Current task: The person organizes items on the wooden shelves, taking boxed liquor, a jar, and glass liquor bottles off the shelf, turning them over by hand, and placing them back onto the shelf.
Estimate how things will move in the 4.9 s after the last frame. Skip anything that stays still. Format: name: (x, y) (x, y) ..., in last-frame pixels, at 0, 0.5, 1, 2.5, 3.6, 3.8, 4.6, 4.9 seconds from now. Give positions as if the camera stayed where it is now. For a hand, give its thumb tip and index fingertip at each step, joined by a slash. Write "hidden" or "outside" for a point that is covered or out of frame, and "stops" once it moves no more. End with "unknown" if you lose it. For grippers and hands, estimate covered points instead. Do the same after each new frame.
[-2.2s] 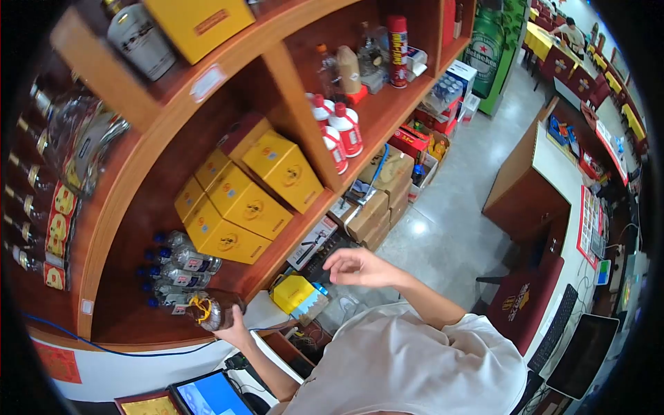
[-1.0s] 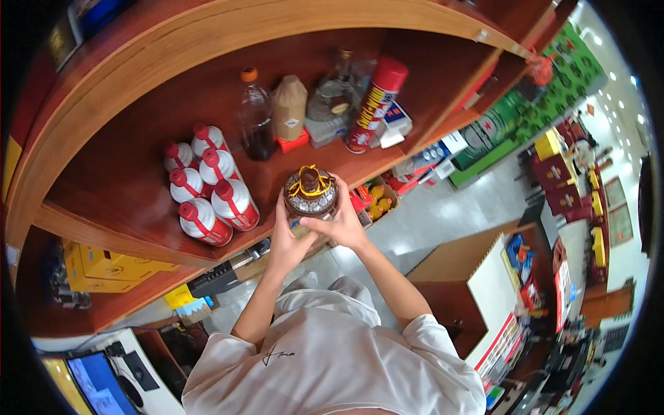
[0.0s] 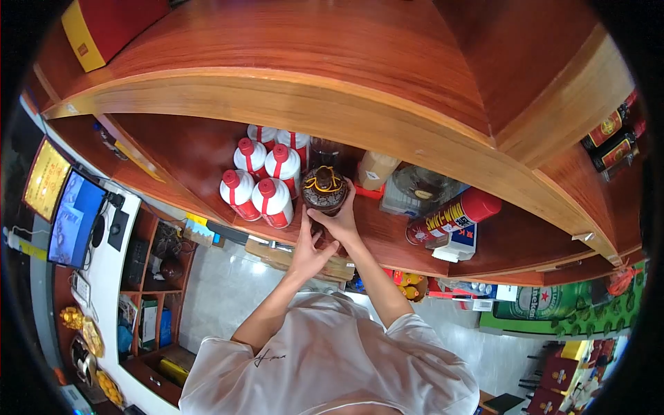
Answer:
clear liquor bottle with blue cap: (136, 131) (136, 131) (136, 131) (136, 131) (136, 133) (127, 134) (96, 202) (90, 219)
left hand: (337, 244)/(304, 205) (328, 252)/(309, 223) (271, 308)/(271, 306) (163, 330)/(164, 330) (105, 218)/(109, 218) (106, 204)/(111, 199) (80, 219)/(92, 200) (77, 232)/(88, 212)
right hand: (308, 211)/(344, 178) (323, 217)/(344, 181) (314, 217)/(342, 181) (234, 302)/(240, 302) (128, 121)/(134, 109) (114, 128)/(122, 122) (119, 112)/(128, 99) (131, 114)/(140, 102)

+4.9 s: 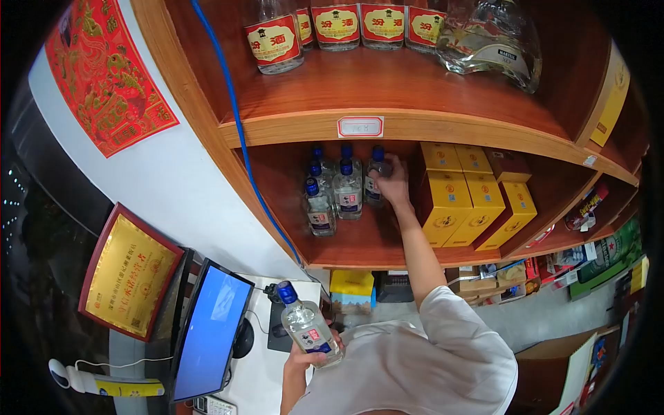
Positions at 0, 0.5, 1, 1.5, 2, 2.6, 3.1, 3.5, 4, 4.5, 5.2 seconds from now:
clear liquor bottle with blue cap: (309, 330) (321, 333) (327, 347) (328, 346) (388, 346) (511, 346) (573, 294) (583, 274) (597, 248) stops
clear liquor bottle with blue cap: (377, 178) (382, 188) (384, 185) (388, 268) (459, 350) (548, 360) (596, 308) (616, 250) (612, 205) (603, 198) (601, 199)
left hand: (321, 358)/(328, 320) (331, 362)/(341, 323) (323, 378)/(327, 340) (308, 373)/(318, 344) (399, 381)/(416, 348) (539, 363)/(543, 347) (590, 297)/(593, 293) (599, 275)/(599, 270) (613, 252)/(608, 244) stops
right hand: (372, 171)/(386, 157) (373, 177)/(388, 169) (369, 196)/(382, 179) (376, 280)/(388, 260) (440, 365)/(447, 345) (535, 367)/(537, 359) (588, 311)/(587, 310) (608, 258)/(607, 253) (602, 213)/(599, 204) (591, 205)/(588, 191) (586, 199)/(588, 191)

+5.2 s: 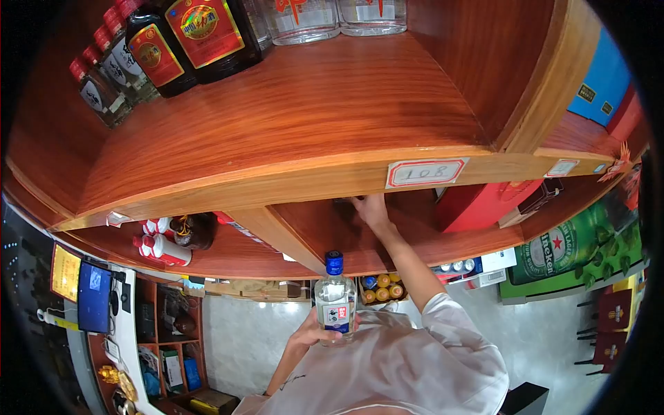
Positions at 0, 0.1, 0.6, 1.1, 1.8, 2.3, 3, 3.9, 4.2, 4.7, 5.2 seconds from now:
clear liquor bottle with blue cap: (335, 304) (336, 305) (374, 270) (389, 231) (377, 182) (373, 185) (372, 186) (372, 186) (372, 186) hidden hidden
left hand: (340, 337)/(351, 305) (340, 338)/(352, 305) (377, 306)/(379, 279) (399, 261)/(377, 229) (381, 268)/(375, 247) (376, 266)/(372, 251) (374, 262)/(374, 261) (333, 339)/(330, 339) (302, 390)/(301, 391) (281, 408)/(284, 407) (250, 395)/(254, 395)
right hand: (346, 195)/(356, 176) (344, 196)/(357, 175) (394, 251)/(387, 242) (394, 245)/(398, 219) (369, 195)/(379, 170) (370, 202)/(386, 182) (393, 227)/(405, 217) (399, 323)/(400, 321) (352, 344)/(353, 342) (261, 365)/(265, 366) (313, 357)/(321, 357)

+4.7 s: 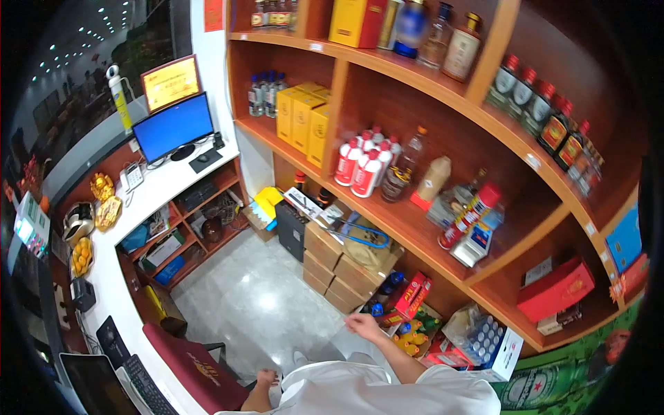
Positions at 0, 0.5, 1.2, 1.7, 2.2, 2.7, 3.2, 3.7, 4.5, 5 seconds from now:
clear liquor bottle with blue cap: hidden (273, 98) (273, 98) (274, 97) (264, 105) (233, 116) (210, 121) (214, 125) (226, 212) (316, 296)
clear liquor bottle with blue cap: hidden (281, 90) (281, 90) (281, 90) (281, 90) (281, 90) (281, 95) (260, 103) (225, 257) (295, 346)
left hand: (274, 370)/(276, 372) (253, 338)/(254, 341) (225, 220)/(225, 220) (210, 173)/(211, 175) (237, 121)/(241, 119) (230, 114)/(241, 121) (205, 124)/(216, 126) (206, 126)/(220, 132) (216, 199)/(234, 223) (307, 281)/(324, 310)
right hand: (346, 319)/(344, 323) (357, 345)/(363, 350) (256, 153)/(258, 152) (263, 104)/(279, 99) (251, 113)/(261, 112) (265, 100)/(274, 100) (272, 100)/(286, 95) (249, 108)/(264, 107) (211, 250)/(233, 260) (281, 330)/(295, 342)

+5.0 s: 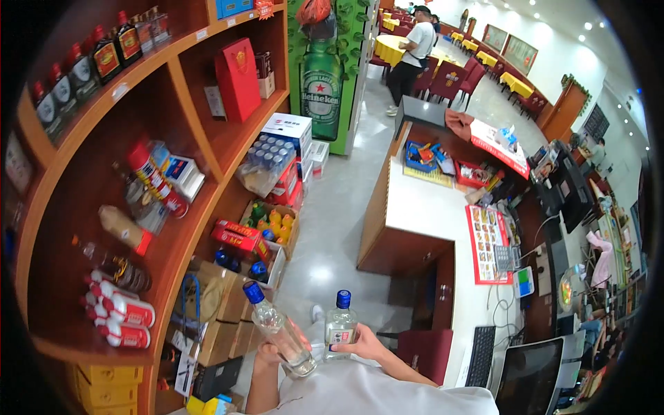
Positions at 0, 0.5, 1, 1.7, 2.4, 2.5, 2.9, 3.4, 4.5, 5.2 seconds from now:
clear liquor bottle with blue cap: (280, 334) (281, 207) (307, 133) (258, 143) (259, 128) (260, 130) (263, 132) (262, 137) (225, 107) (216, 105)
clear liquor bottle with blue cap: (340, 328) (346, 220) (349, 148) (259, 108) (216, 113) (213, 114) (204, 114) (200, 118) (202, 111) (202, 111)
left hand: (270, 349)/(290, 321) (270, 225)/(289, 209) (297, 143)/(307, 138) (260, 156)/(262, 149) (268, 134)/(260, 137) (271, 135)/(262, 138) (275, 135)/(266, 141) (273, 141)/(261, 146) (236, 111)/(220, 113) (224, 119)/(212, 120)
right hand: (332, 348)/(335, 330) (340, 240)/(342, 229) (349, 160)/(343, 156) (263, 120)/(255, 115) (219, 122)/(212, 117) (217, 123)/(210, 116) (209, 123)/(207, 113) (202, 125)/(200, 115) (226, 98)/(227, 91) (216, 97)/(214, 78)

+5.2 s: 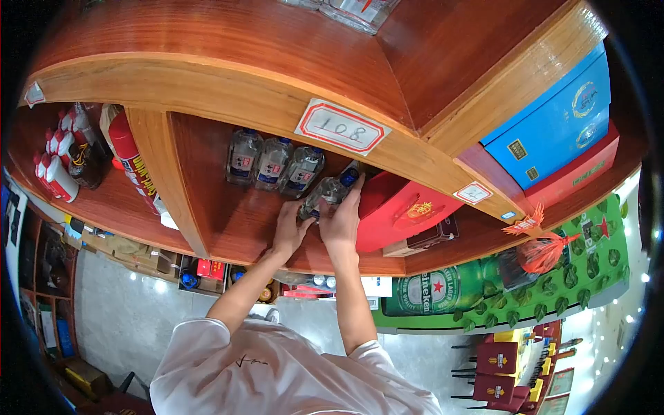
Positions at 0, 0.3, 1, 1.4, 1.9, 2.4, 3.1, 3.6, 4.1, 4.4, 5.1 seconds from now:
left hand: (311, 219)/(303, 199) (314, 214)/(308, 194) (296, 192)/(302, 193) (302, 198)/(303, 198) (311, 204)/(306, 206) (235, 301)/(229, 307) (192, 407)/(197, 408) (135, 386)/(138, 386) (81, 365)/(81, 363) (70, 335)/(71, 335) (21, 244)/(22, 243)
right hand: (326, 201)/(363, 177) (317, 220)/(340, 193) (306, 218)/(320, 205) (303, 212)/(307, 207) (315, 212)/(318, 202) (304, 223)/(302, 218) (166, 316)/(166, 315) (193, 325)/(198, 328) (52, 250)/(53, 250) (32, 229)/(33, 228) unknown

